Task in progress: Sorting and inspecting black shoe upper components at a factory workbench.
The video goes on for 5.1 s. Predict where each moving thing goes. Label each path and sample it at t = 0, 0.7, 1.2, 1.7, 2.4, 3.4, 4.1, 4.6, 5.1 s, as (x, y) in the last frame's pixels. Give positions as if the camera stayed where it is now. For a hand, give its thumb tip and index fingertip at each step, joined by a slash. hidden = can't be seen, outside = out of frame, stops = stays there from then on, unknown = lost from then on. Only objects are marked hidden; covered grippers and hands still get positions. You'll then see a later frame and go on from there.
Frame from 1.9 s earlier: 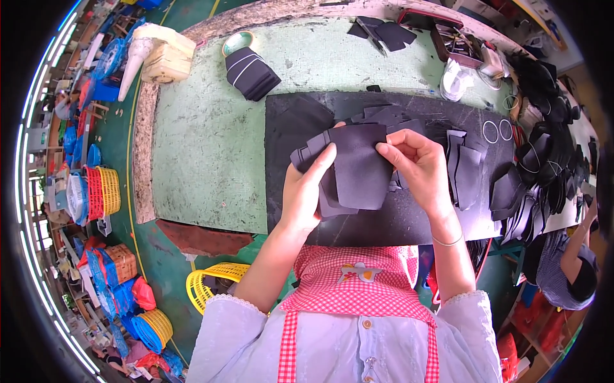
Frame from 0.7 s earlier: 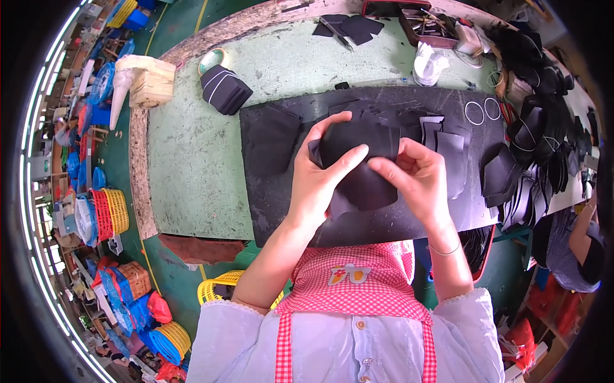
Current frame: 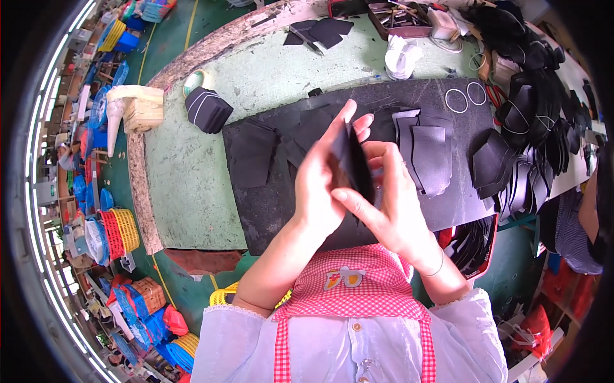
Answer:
loose stack of black shoe pieces: (252, 153) (257, 153) (298, 155) (335, 179) (339, 163) (359, 156) (351, 161) (273, 169) (252, 178)
left hand: (324, 131)/(345, 106) (259, 154)/(238, 145) (309, 183)/(267, 126) (343, 175)/(334, 126) (338, 141)/(354, 118) (372, 143)/(374, 119) (348, 150)/(367, 122) (255, 167)/(277, 132) (235, 178)/(254, 141)
right hand: (347, 187)/(366, 155) (384, 161)/(385, 135) (304, 186)/(309, 157) (345, 187)/(344, 182) (433, 139)/(442, 126) (437, 139)/(441, 141) (426, 147)/(432, 153) (359, 150)/(355, 128) (306, 164)/(316, 143)

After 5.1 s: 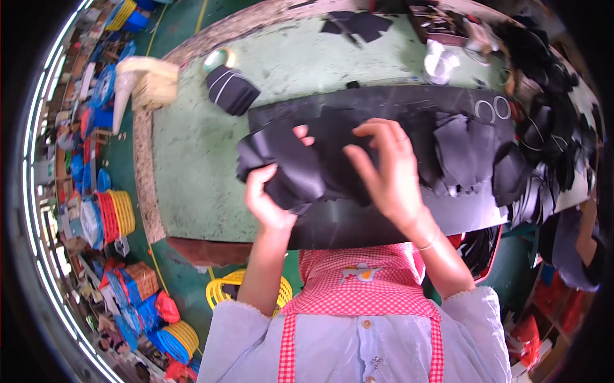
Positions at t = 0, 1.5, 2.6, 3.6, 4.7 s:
loose stack of black shoe pieces: (283, 168) (288, 177) (287, 175) (286, 186) (303, 182)
left hand: (271, 166)/(292, 128) (292, 163)/(295, 145) (281, 163)/(291, 149) (278, 163)/(287, 137) (301, 168)/(310, 152)
right hand: (347, 158)/(361, 138) (346, 147)/(356, 152) (340, 154)/(350, 159) (342, 144)/(354, 147) (339, 156)/(343, 156)

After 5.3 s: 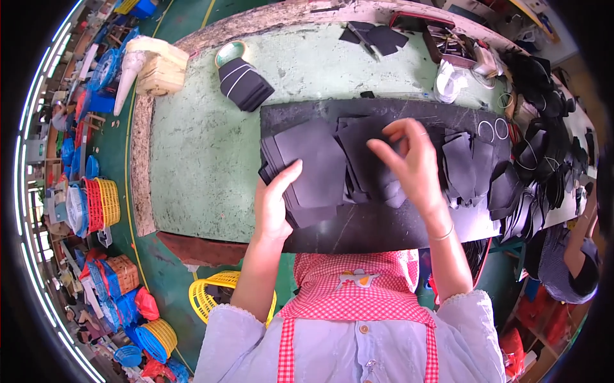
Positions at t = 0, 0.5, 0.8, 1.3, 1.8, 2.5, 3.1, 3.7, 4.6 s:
loose stack of black shoe pieces: (304, 172) (315, 182) (319, 182) (294, 170) (389, 179) (427, 166) (430, 163) (442, 178) (408, 155)
left hand: (299, 165)/(303, 151) (314, 167)/(319, 151) (317, 166)/(326, 151) (281, 159)/(310, 144) (401, 171)/(405, 157) (443, 164)/(427, 143) (449, 162)/(434, 134) (448, 146)/(452, 140) (435, 148)/(418, 122)
right hand: (369, 149)/(384, 139) (359, 163)/(362, 166) (365, 159)/(370, 156) (369, 159)/(385, 147) (414, 181)/(411, 171) (461, 170)/(463, 172) (463, 178)/(468, 178) (451, 182)/(449, 178) (470, 160)/(482, 161)

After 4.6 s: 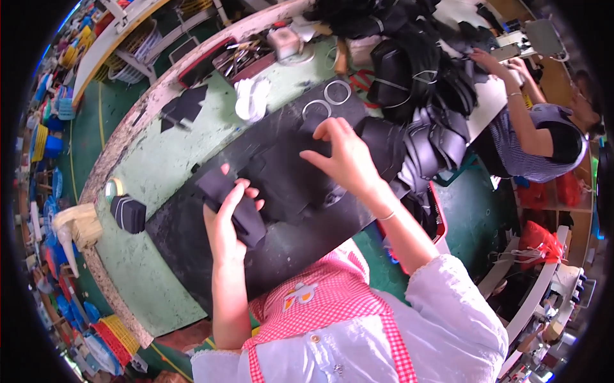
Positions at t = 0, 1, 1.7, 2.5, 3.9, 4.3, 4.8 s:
loose stack of black shoe pieces: (230, 204) (256, 194) (261, 202) (259, 211) (195, 262) (185, 266) (180, 259)
left hand: (244, 184)/(231, 165) (263, 179)/(254, 161) (262, 186)/(250, 166) (262, 195)/(258, 158) (179, 254)/(186, 241) (176, 257)/(181, 241) (175, 249)/(174, 231)
right hand: (301, 158)/(318, 146) (271, 208)/(275, 196) (301, 165)/(313, 156) (290, 196)/(294, 197) (211, 223)/(217, 213) (204, 231)/(217, 223) (196, 229)/(201, 216)

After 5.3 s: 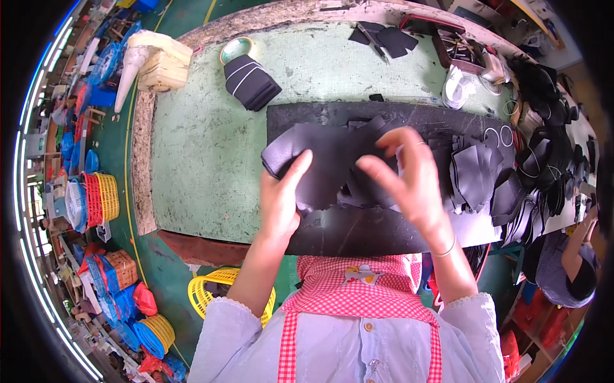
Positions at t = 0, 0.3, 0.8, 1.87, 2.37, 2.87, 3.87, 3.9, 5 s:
loose stack of black shoe pieces: (302, 165) (295, 162) (313, 175) (323, 175) (322, 167) (288, 177) (327, 172) (327, 172) hidden
left hand: (309, 153)/(306, 137) (300, 143)/(301, 123) (316, 158)/(321, 145) (322, 158)/(326, 142) (320, 154)/(320, 137) (285, 151)/(297, 125) (317, 168)/(286, 128) (316, 170)/(290, 130) (239, 80)/(219, 77)
right hand: (366, 154)/(387, 154) (369, 157)/(388, 156) (368, 161)/(371, 161) (393, 156)/(398, 149) (375, 155)/(385, 154) (372, 156)/(383, 161) (396, 155)/(409, 156) (389, 160)/(401, 160) (383, 166)/(407, 131)

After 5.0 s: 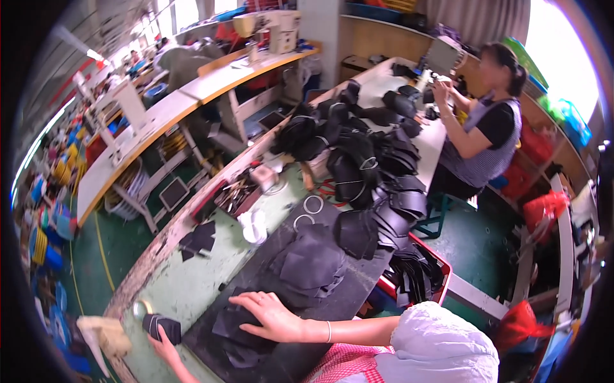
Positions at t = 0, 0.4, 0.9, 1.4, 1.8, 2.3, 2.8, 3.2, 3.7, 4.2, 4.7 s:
thick bundle of black shoe pieces: (163, 328) (160, 320) (240, 278) (274, 285) (287, 302) (260, 289) (265, 268) (262, 301) (262, 304) (268, 303) (260, 304)
white rubber band: (153, 326) (151, 314) (233, 272) (284, 272) (327, 254) hidden hidden hidden hidden hidden hidden
left hand: (156, 326)/(145, 330) (158, 322)/(146, 313) (235, 280)/(215, 267) (281, 291)/(253, 264) (266, 297)/(284, 274) (237, 276)/(255, 275) (281, 274)/(262, 260) (270, 298)/(268, 285) (270, 301)/(265, 289) (275, 300)/(266, 283) (261, 300)/(259, 284)
right hand: (246, 326)/(234, 299) (242, 309)/(235, 303) (263, 268)/(255, 258) (309, 275)/(310, 273) (311, 232)/(325, 249) (308, 249)/(285, 215) (281, 286)/(277, 254) (284, 292)/(284, 284) (285, 293)/(281, 282) (297, 276)/(294, 263) (310, 251)/(308, 238)

